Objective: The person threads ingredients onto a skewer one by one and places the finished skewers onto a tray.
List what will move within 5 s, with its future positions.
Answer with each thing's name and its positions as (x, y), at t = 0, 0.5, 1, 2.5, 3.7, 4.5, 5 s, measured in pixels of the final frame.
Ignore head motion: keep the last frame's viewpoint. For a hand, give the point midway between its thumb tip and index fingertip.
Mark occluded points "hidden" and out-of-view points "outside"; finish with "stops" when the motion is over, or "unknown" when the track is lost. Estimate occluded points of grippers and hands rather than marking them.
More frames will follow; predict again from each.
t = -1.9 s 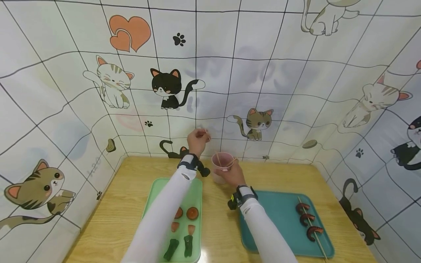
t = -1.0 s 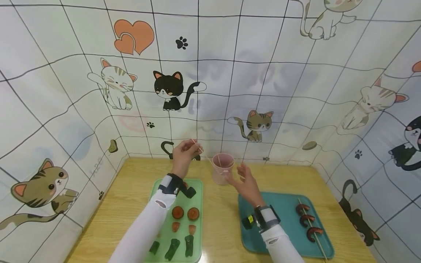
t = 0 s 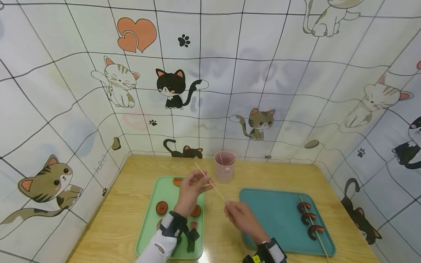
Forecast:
wooden skewer: (211, 183) (214, 185) (221, 183) (223, 191) (212, 205) (210, 204) (207, 203)
round brown mushroom: (196, 211) (196, 211) (196, 211) (197, 191) (190, 188) stops
left hand: (210, 176) (208, 181) (202, 199) (202, 189) (192, 186) stops
right hand: (228, 209) (234, 211) (242, 212) (243, 214) (239, 224) (235, 225) (233, 225)

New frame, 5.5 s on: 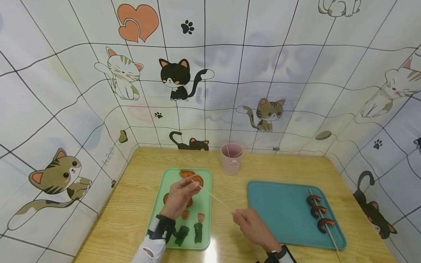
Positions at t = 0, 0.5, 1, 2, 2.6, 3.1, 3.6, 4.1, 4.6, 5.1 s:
wooden skewer: (213, 196) (213, 197) (210, 189) (212, 186) (221, 184) (221, 185) (221, 186) (224, 186) (223, 192) (217, 195)
round brown mushroom: (196, 183) (197, 184) (215, 193) (218, 190) (226, 189) (227, 191) (227, 192) (230, 192) (229, 197) (224, 200)
round brown mushroom: (189, 202) (189, 202) (189, 202) (189, 202) (189, 202) (187, 201) (187, 201) (190, 186) (192, 179) (192, 178)
left hand: (200, 182) (200, 182) (218, 192) (219, 191) (196, 186) (190, 197) (191, 202) (195, 186) (196, 177) (192, 176)
right hand: (241, 219) (241, 219) (233, 213) (233, 208) (243, 207) (244, 209) (243, 209) (244, 208) (248, 214) (245, 217)

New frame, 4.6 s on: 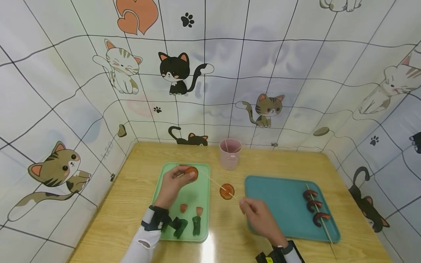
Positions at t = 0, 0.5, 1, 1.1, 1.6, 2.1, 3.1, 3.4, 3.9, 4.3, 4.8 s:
wooden skewer: (221, 187) (216, 189) (213, 188) (213, 188) (209, 186) (209, 185) (218, 183) stops
round brown mushroom: (227, 191) (223, 195) (221, 194) (221, 193) (216, 191) (216, 190) (224, 189) stops
round brown mushroom: (191, 173) (191, 172) (195, 175) (195, 175) (204, 182) (204, 182) (213, 180) stops
round brown mushroom: (168, 193) (168, 193) (168, 193) (168, 193) (168, 193) (168, 193) (168, 193) (169, 193) (169, 193) (170, 189) (180, 180)
left hand: (195, 172) (191, 171) (195, 173) (196, 174) (206, 182) (206, 182) (179, 176) (174, 185) (173, 189) (174, 188) (183, 179)
right hand: (246, 208) (243, 211) (240, 209) (240, 209) (235, 207) (234, 207) (242, 206) (243, 206) stops

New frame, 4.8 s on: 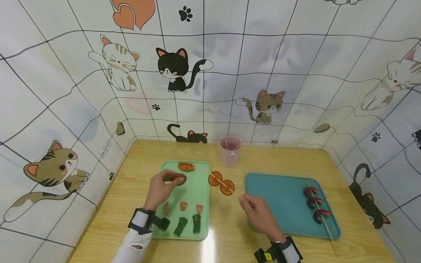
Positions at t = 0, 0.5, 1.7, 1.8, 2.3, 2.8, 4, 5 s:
wooden skewer: (220, 181) (216, 187) (212, 189) (212, 189) (211, 190) (209, 191) (256, 182) (299, 199)
round brown mushroom: (228, 187) (223, 192) (220, 195) (219, 195) (218, 196) (217, 197) (261, 188) (302, 206)
round brown mushroom: (215, 178) (211, 184) (206, 187) (206, 187) (206, 189) (204, 189) (253, 176) (296, 194)
round brown mushroom: (180, 179) (187, 176) (192, 175) (193, 175) (194, 178) (195, 180) (246, 164) (292, 183)
left hand: (183, 178) (188, 175) (193, 175) (193, 176) (195, 179) (195, 181) (231, 188) (250, 203)
right hand: (246, 205) (243, 208) (239, 211) (239, 210) (238, 211) (236, 211) (273, 206) (313, 223)

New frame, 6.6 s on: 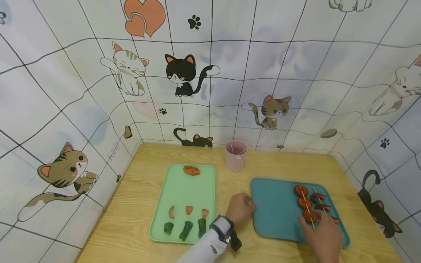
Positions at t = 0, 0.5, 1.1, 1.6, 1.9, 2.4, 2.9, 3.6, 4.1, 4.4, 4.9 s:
wooden skewer: (232, 148) (232, 148) (232, 148) hidden hidden hidden hidden (231, 146) (226, 155) (227, 172) (227, 191)
left hand: (255, 202) (236, 169) (232, 142) (235, 144) (235, 142) (235, 143) (237, 140) (229, 131) (220, 146) (225, 165) (227, 185)
right hand: (310, 214) (272, 179) (247, 157) (242, 154) (241, 154) (240, 154) (239, 154) (241, 152) (247, 163) (237, 179) (234, 203)

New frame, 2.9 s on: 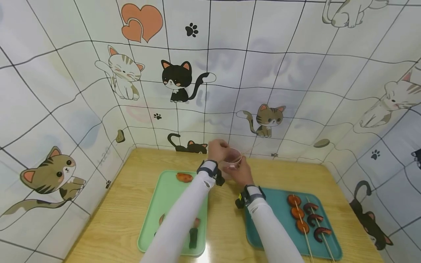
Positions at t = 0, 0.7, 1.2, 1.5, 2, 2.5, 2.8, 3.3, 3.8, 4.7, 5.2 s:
wooden skewer: hidden (225, 153) (220, 162) (221, 179) (220, 199) (219, 204) (219, 204) (227, 202) (231, 199) (234, 200) (236, 197)
orange chicken wing: (184, 178) (184, 178) (184, 178) (184, 178) (184, 178) (184, 178) (184, 178) (184, 178) (187, 179) (187, 177) (191, 170)
left hand: (232, 147) (224, 137) (215, 152) (219, 172) (220, 193) (220, 201) (214, 193) (193, 167) (192, 174) (188, 178) (196, 171)
right hand: (233, 161) (236, 159) (241, 171) (231, 187) (227, 211) (228, 220) (232, 219) (242, 218) (243, 218) (245, 218) (245, 214)

